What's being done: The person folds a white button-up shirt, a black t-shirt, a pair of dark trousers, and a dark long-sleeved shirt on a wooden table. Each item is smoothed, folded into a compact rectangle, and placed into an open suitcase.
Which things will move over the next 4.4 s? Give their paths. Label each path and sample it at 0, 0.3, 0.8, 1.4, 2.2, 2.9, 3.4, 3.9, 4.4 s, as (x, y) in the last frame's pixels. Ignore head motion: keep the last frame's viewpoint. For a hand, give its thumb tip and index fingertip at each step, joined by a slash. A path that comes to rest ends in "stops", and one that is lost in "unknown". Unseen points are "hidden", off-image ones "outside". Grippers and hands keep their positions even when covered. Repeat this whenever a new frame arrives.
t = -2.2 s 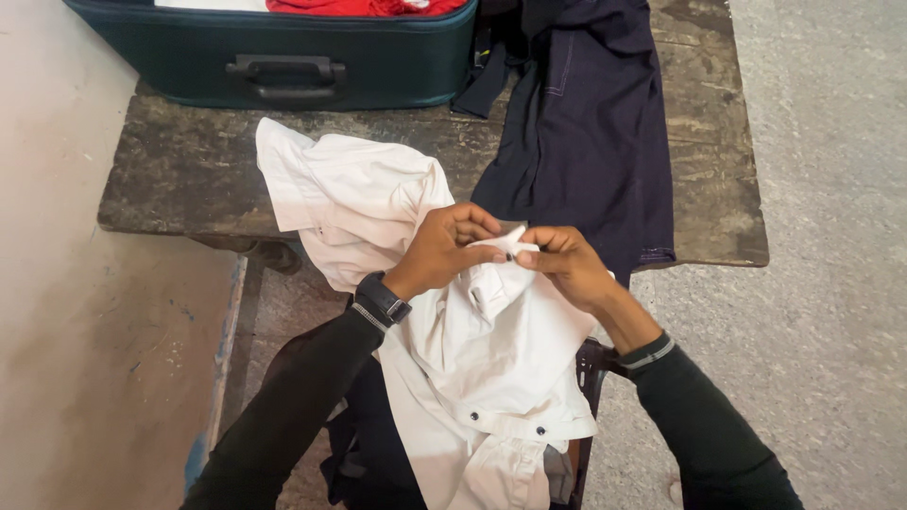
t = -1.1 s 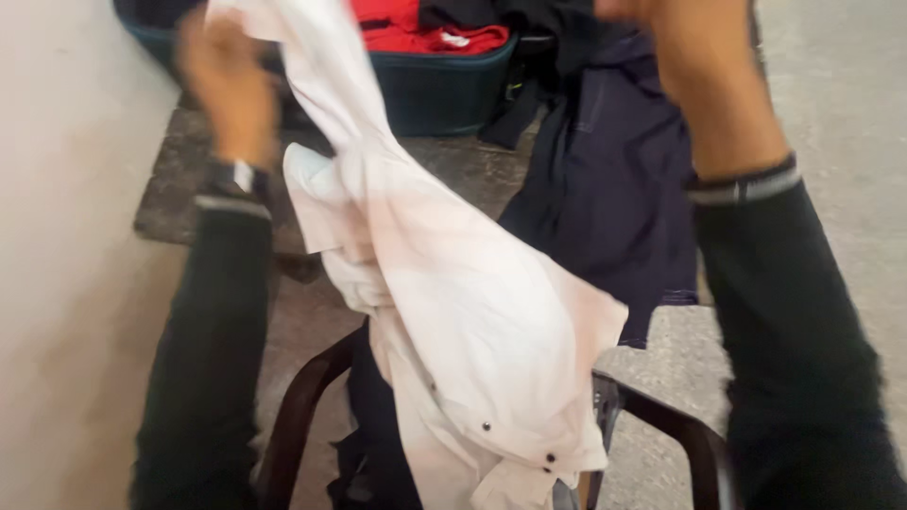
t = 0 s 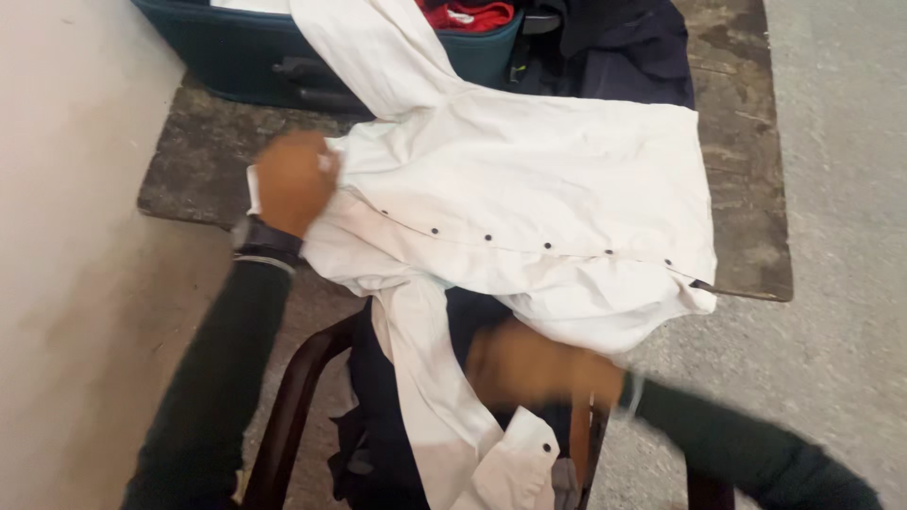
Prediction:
white button-up shirt: (503, 213) (501, 214) (506, 218) (509, 225) (499, 219) (502, 219) (482, 223) (469, 210) (505, 220)
left hand: (340, 155)/(325, 151) (419, 232)/(407, 239) (398, 290)/(401, 280) (395, 291)/(397, 277) (440, 286)/(414, 277) (434, 287)/(423, 282) (364, 35)/(331, 16) (359, 120)/(343, 87) (337, 134)/(324, 125)
right hand: (487, 391)/(478, 367) (504, 417)/(491, 401) (665, 129)/(643, 108) (558, 279)/(569, 260) (684, 163)/(688, 175) (679, 173)/(704, 163) outside unknown

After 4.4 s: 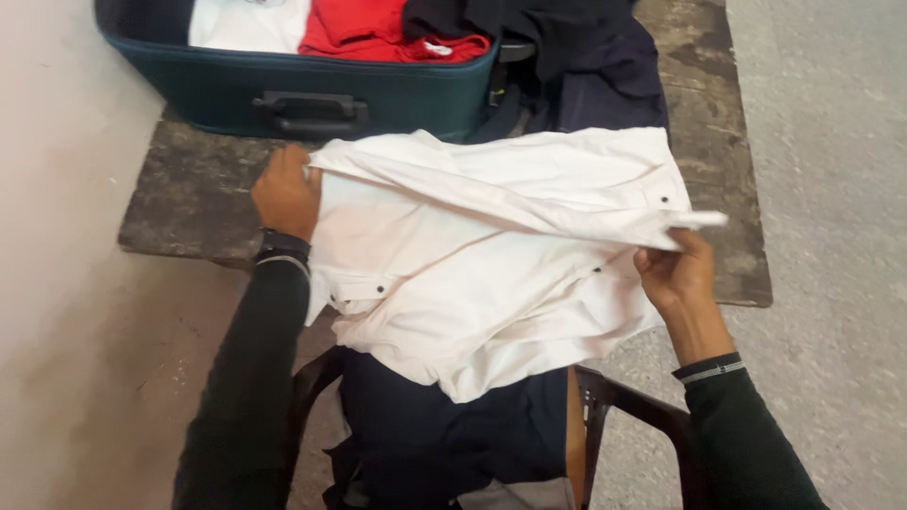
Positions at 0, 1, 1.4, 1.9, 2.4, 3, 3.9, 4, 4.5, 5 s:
white button-up shirt: (489, 248) (487, 234) (492, 276) (486, 210) (477, 213) (476, 189) (476, 178) (471, 179) (481, 180) (531, 177)
left hand: (318, 170)/(305, 162) (337, 136)/(329, 125) (346, 243)/(335, 205) (316, 121)/(306, 102) (415, 281)/(423, 268) (382, 222)/(377, 217) (305, 168)/(237, 156) (273, 180)/(213, 182) (260, 136)/(268, 144) (467, 185)/(469, 167)
right hand: (669, 226)/(656, 219) (653, 129)/(655, 122) (675, 233)/(683, 194) (657, 151)/(675, 121) (581, 337)/(596, 309) (690, 237)/(683, 232) (590, 195)/(614, 161) (569, 192)/(580, 163) (367, 210)/(367, 173) (458, 275)/(464, 246)

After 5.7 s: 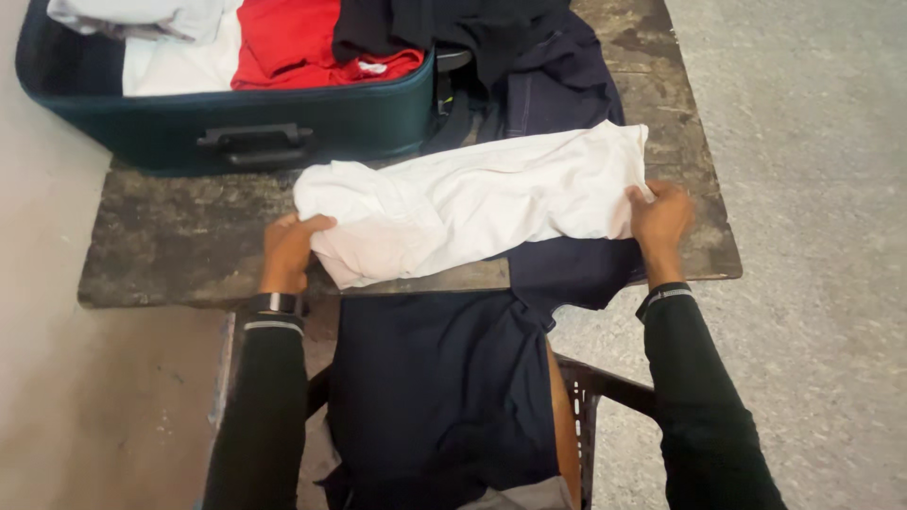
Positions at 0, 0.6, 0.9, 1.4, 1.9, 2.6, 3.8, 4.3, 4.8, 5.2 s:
white button-up shirt: (475, 203) (459, 219) (449, 219) (452, 221) (411, 232) (442, 210) (460, 226) (440, 234) (166, 9) (163, 29)
black printed t-shirt: (468, 28) (468, 28) (468, 28) (468, 28) (468, 28) (468, 28) (555, 61) (542, 91) stops
dark trousers with white stitching: (564, 92) (564, 92) (564, 92) (564, 92) (564, 92) (564, 92) (576, 168) (563, 176) stops
left hand: (332, 221)/(329, 215) (298, 219)/(303, 204) (289, 217)/(292, 202) (298, 218)/(301, 203) (302, 218)/(302, 204) (465, 179)/(447, 178) (490, 6)/outside (534, 78)/(529, 53) unknown
right hand: (628, 192)/(647, 186) (631, 196)/(654, 187) (584, 218)/(630, 207) (623, 198)/(629, 189) (498, 225)/(506, 201) (500, 211)/(504, 188) (492, 241)/(504, 219) (472, 232)/(473, 199) (165, 11)/(192, 19) (196, 61)/(220, 63)

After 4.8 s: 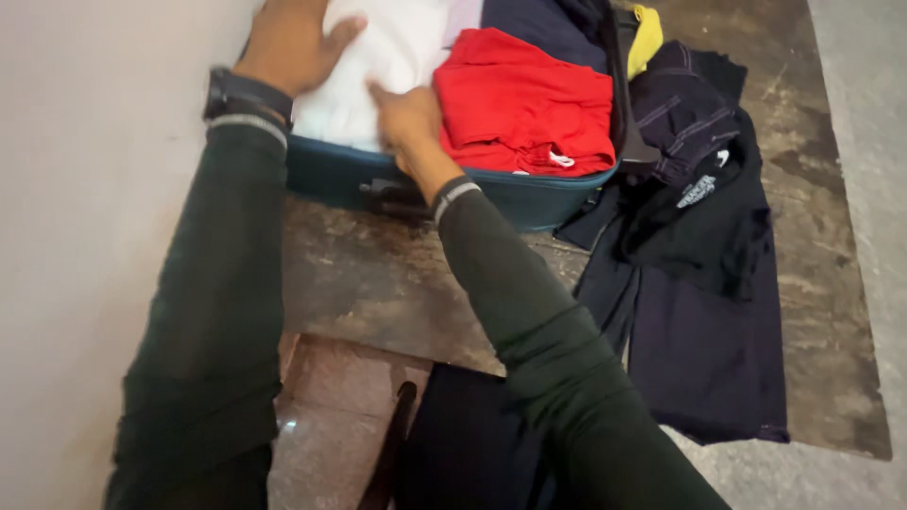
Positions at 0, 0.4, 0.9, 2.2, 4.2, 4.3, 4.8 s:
white button-up shirt: (371, 71) (357, 71) (379, 116) stops
black printed t-shirt: (701, 213) (701, 213) (724, 213) (526, 338) (600, 380) (604, 363) (587, 398)
right hand: (367, 70)/(383, 74) (374, 115)/(390, 116) (744, 244)/(756, 246) (607, 382)/(624, 373) outside outside (771, 274)/(793, 261)

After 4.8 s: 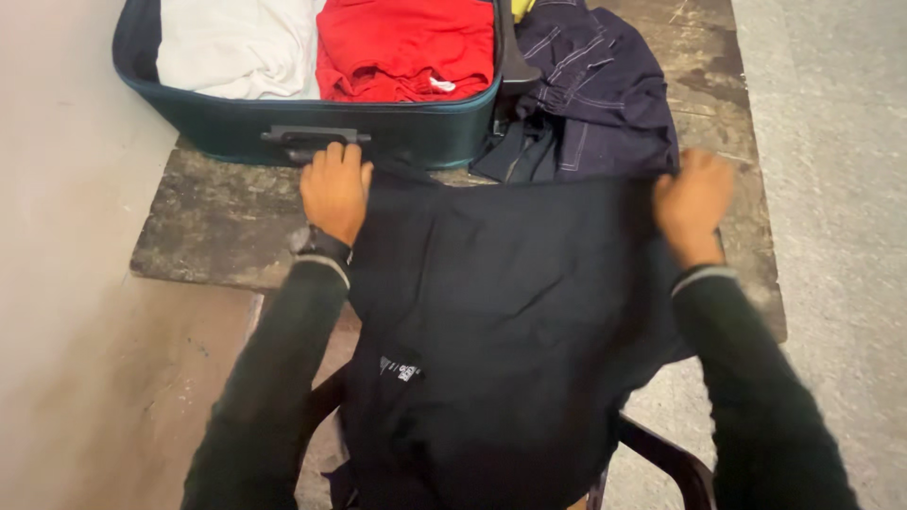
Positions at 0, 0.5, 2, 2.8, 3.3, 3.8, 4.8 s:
black printed t-shirt: (510, 319) (499, 318) (518, 326) (491, 288) (521, 355) (503, 310) (507, 299)
left hand: (368, 168)/(355, 157) (322, 224)/(311, 218) (346, 226)/(322, 200) (320, 165)/(313, 163) (388, 306)/(376, 289) (318, 211)/(309, 203) (376, 379)/(365, 364)
right hand: (664, 178)/(681, 162) (524, 240)/(539, 215) (428, 262)/(435, 248) (648, 156)/(654, 143) (755, 279)/(762, 267) (678, 223)/(689, 210) (446, 320)/(441, 305)

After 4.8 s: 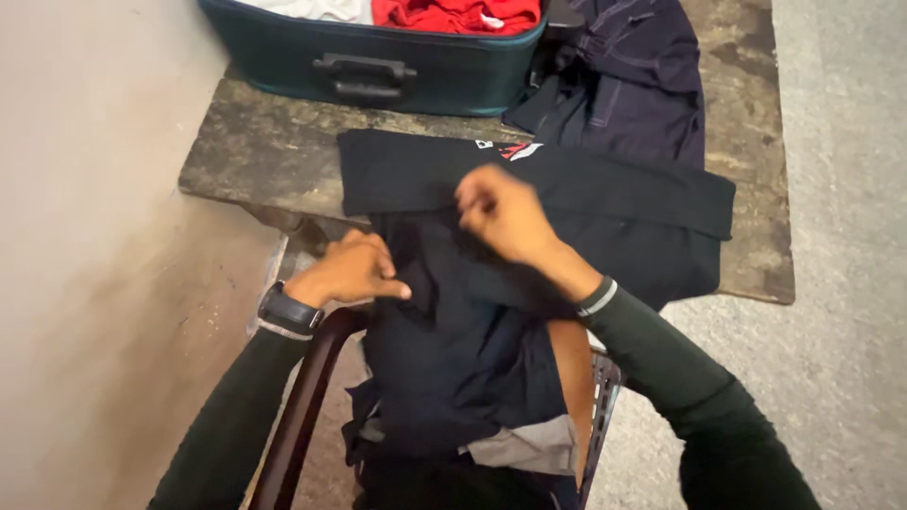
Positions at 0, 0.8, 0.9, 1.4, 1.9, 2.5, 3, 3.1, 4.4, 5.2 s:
black printed t-shirt: (531, 227) (529, 229) (528, 226) (533, 221) (532, 228) (532, 223) (528, 202) (539, 205) (538, 188) (559, 179)
left hand: (398, 295)/(388, 283) (382, 250)/(370, 232) (365, 251)/(345, 225) (389, 278)/(371, 248) (454, 305)/(452, 293) (438, 278)/(438, 273) (404, 173)/(401, 172) (394, 155)/(399, 153) (458, 234)/(434, 211) (448, 141)/(437, 122)
right hand: (472, 237)/(469, 221) (457, 340)/(474, 345) (456, 327)/(475, 334) (471, 212)/(475, 214) (563, 306)/(568, 292) (585, 316)/(579, 304) (720, 250)/(716, 238) (759, 215)/(754, 204) (691, 254)/(701, 245) (643, 202)/(678, 170)

